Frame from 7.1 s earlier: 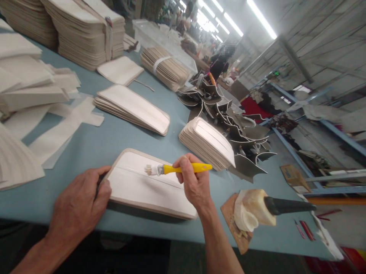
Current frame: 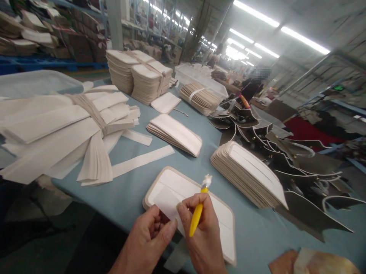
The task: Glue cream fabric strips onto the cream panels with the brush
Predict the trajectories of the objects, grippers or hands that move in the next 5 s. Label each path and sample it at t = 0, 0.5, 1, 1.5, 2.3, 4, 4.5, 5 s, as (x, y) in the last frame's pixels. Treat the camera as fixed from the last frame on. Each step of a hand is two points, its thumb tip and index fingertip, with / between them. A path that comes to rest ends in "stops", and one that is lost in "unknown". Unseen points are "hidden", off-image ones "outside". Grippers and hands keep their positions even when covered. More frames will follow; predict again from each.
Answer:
yellow-handled glue brush: (200, 205) (190, 183) (189, 183) (189, 183) (188, 183) (250, 217) (251, 221) (248, 218)
cream fabric strip: (177, 221) (179, 218) (175, 214) (176, 215) (181, 221) (194, 201) stops
left hand: (178, 219)/(176, 221) (159, 200)/(159, 197) (148, 206)/(151, 197) (153, 201)/(160, 191) (154, 199)/(165, 187) unknown
right hand: (181, 203)/(189, 208) (177, 188)/(181, 191) (177, 187)/(180, 190) (177, 187)/(179, 188) (177, 188)/(177, 185) (235, 218)/(239, 220) (237, 220)/(239, 225) (233, 221)/(237, 226)

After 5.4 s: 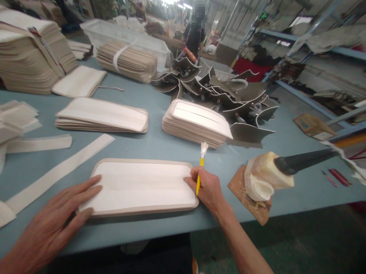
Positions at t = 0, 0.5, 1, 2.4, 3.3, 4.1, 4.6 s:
yellow-handled glue brush: (201, 168) (207, 167) (175, 155) (154, 151) (180, 156) stops
left hand: (86, 211)/(100, 188) (81, 210)/(97, 191) (137, 161)/(140, 151) (136, 161)/(132, 148) (169, 168)/(166, 150) (120, 158)/(124, 148) (88, 165)/(93, 165)
right hand: (188, 177)/(191, 179) (193, 174)/(197, 174) (162, 161)/(163, 158) (145, 155)/(145, 153) (173, 159)/(173, 159) stops

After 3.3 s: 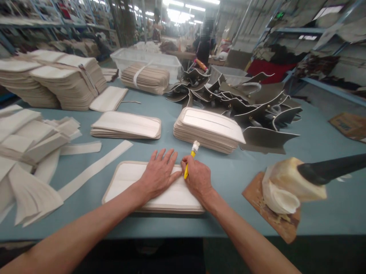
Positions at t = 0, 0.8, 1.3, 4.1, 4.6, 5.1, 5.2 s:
yellow-handled glue brush: (191, 160) (193, 161) (191, 161) hidden hidden (182, 177) (181, 178)
cream fabric strip: (160, 181) (158, 186) (153, 185) hidden hidden hidden hidden
cream rounded panel: (157, 186) (157, 186) (153, 188) (127, 126) stops
left hand: (180, 171)/(177, 154) (138, 160)/(142, 151) (114, 164)/(117, 165) (138, 134)/(140, 140) (143, 135)/(143, 139) (95, 168)/(98, 164) (94, 173)/(97, 169)

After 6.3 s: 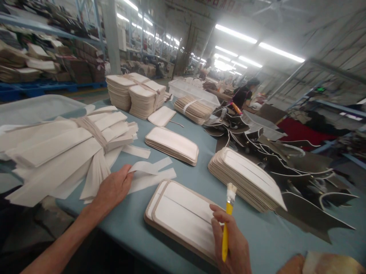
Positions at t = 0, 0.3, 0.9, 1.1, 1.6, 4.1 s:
yellow-handled glue brush: (228, 219) (226, 224) (226, 238) (213, 229) (198, 210) (279, 258)
cream fabric strip: (136, 170) (133, 158) (132, 185) (133, 192) (142, 191) (150, 187)
left hand: (131, 172)/(132, 175) (132, 163)/(131, 163) (132, 195)/(123, 184) (134, 204)/(128, 192) (138, 197)/(136, 186) (152, 203)/(149, 195)
right hand: (214, 221)/(213, 217) (213, 225)/(212, 221) (233, 232)/(215, 228) (219, 220)/(203, 225) (207, 199)/(197, 206) (265, 244)/(263, 255)

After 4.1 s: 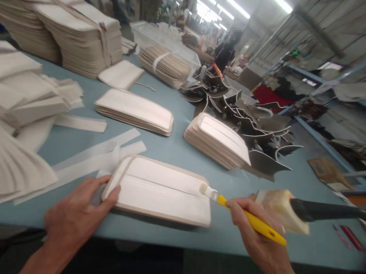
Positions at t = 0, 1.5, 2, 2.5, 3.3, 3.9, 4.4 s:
yellow-handled glue brush: (237, 211) (233, 206) (238, 213) (210, 208) (162, 202) (184, 212) (172, 209)
cream fabric strip: (109, 167) hidden hidden (106, 166) (103, 172) (73, 218) (136, 220)
right hand: (227, 202)/(225, 210) (232, 199)/(228, 209) (232, 203)/(229, 214) (201, 199)/(198, 212) (156, 191)/(149, 208) (179, 198)/(165, 200) (154, 202)/(158, 207)

